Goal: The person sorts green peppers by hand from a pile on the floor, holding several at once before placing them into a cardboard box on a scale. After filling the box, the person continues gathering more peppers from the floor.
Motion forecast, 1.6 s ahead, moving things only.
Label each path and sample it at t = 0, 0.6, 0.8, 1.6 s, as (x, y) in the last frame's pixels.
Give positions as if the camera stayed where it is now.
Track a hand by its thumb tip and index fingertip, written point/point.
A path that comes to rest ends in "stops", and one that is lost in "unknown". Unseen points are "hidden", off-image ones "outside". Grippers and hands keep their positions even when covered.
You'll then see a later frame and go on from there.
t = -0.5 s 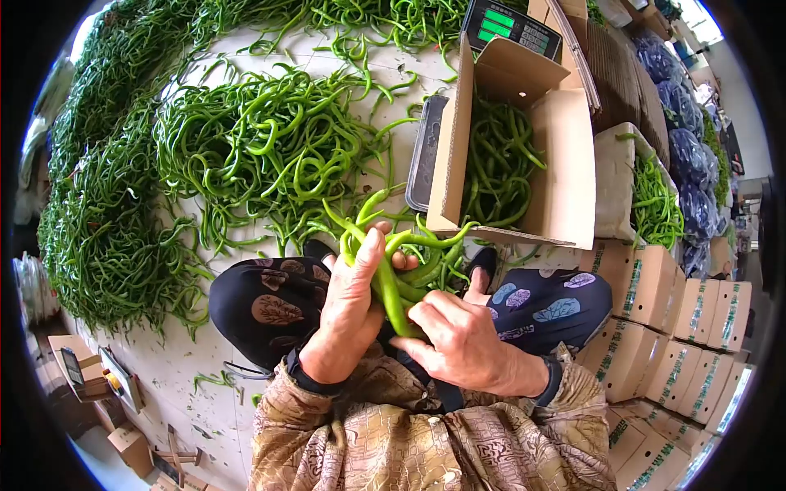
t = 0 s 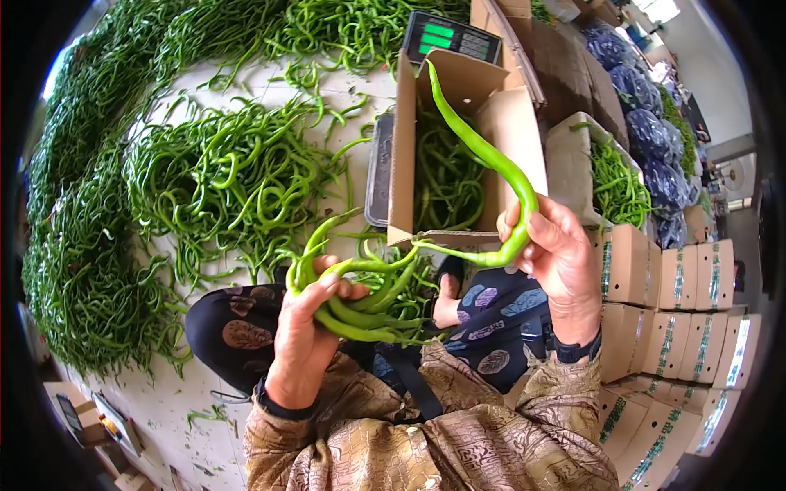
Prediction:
bunch of green peppers: (356, 297) (350, 303) (340, 302) (323, 302)
long green pepper: (497, 160) (448, 182) stops
left hand: (331, 277)/(334, 261) (310, 283)/(326, 273) (318, 290)/(333, 280) (265, 280)/(288, 277)
right hand: (540, 211)/(509, 221) (425, 304)/(425, 285) (368, 340)/(368, 321) (416, 316)/(425, 299)

